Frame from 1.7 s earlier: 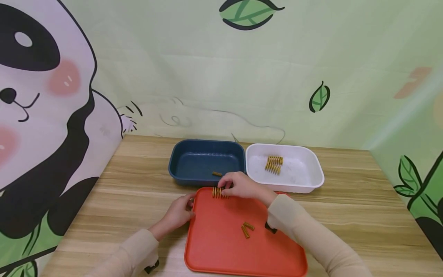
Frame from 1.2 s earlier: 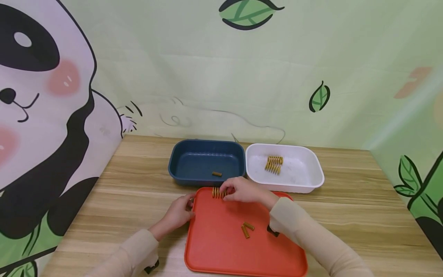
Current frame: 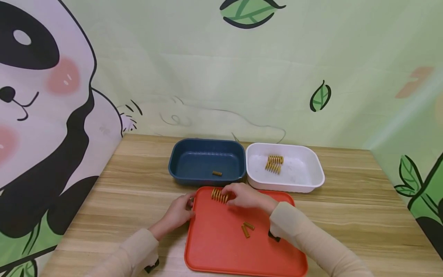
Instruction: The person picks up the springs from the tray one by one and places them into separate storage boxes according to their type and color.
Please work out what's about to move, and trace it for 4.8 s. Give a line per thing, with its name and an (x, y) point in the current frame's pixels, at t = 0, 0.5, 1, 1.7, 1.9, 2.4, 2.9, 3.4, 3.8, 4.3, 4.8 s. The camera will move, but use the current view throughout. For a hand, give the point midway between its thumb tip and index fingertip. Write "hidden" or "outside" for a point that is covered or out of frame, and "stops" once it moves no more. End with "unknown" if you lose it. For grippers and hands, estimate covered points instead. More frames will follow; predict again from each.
large gold spring: (220, 196) (219, 198) (218, 200) (216, 202) (216, 202) (216, 202) (218, 198) (219, 195) (220, 195) (225, 188) (228, 182)
right hand: (221, 194) (219, 195) (217, 195) (215, 196) (215, 196) (215, 196) (217, 193) (219, 191) (219, 190) (223, 185) (226, 180)

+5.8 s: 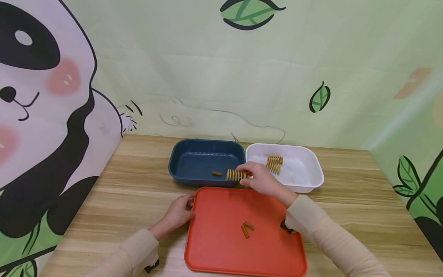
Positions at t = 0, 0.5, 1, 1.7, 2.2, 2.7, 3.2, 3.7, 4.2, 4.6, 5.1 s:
large gold spring: (237, 175) (241, 173) (245, 170) (252, 168) (256, 167) (258, 167) stops
right hand: (234, 173) (239, 171) (243, 169) (249, 167) (251, 166) (254, 166) stops

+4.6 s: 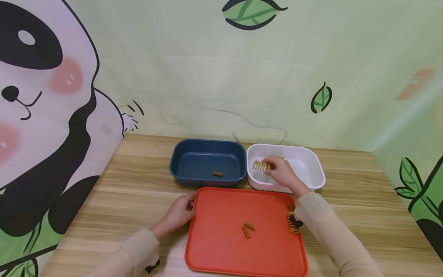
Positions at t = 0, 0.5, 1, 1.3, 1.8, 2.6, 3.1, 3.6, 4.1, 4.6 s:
large gold spring: (262, 166) (261, 166) (261, 166) (261, 167) (262, 167) (264, 168) (265, 171) stops

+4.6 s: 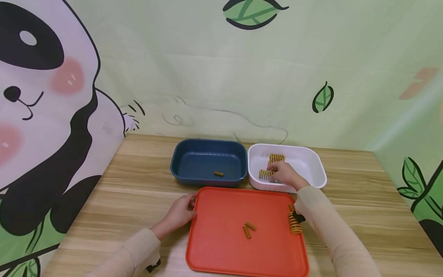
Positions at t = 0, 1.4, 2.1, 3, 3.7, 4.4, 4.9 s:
right hand: (262, 172) (268, 168) (268, 169) (269, 172) (270, 174) (274, 176) (276, 180)

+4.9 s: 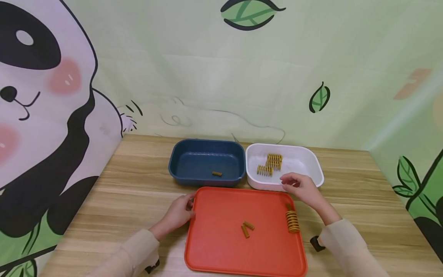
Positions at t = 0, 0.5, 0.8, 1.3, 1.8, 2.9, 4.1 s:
right hand: (274, 179) (276, 185) (277, 187) (279, 191) (279, 195) (280, 200) (278, 202)

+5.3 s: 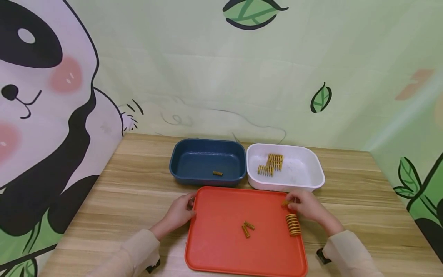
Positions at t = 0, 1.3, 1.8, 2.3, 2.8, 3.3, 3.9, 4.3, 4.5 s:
small gold spring: (286, 203) (278, 188) (274, 183) (269, 179) (263, 176) (258, 174) (252, 171) (247, 169) (245, 168)
right hand: (280, 198) (272, 186) (269, 182) (265, 178) (258, 175) (254, 173) (248, 170) (244, 168) (242, 167)

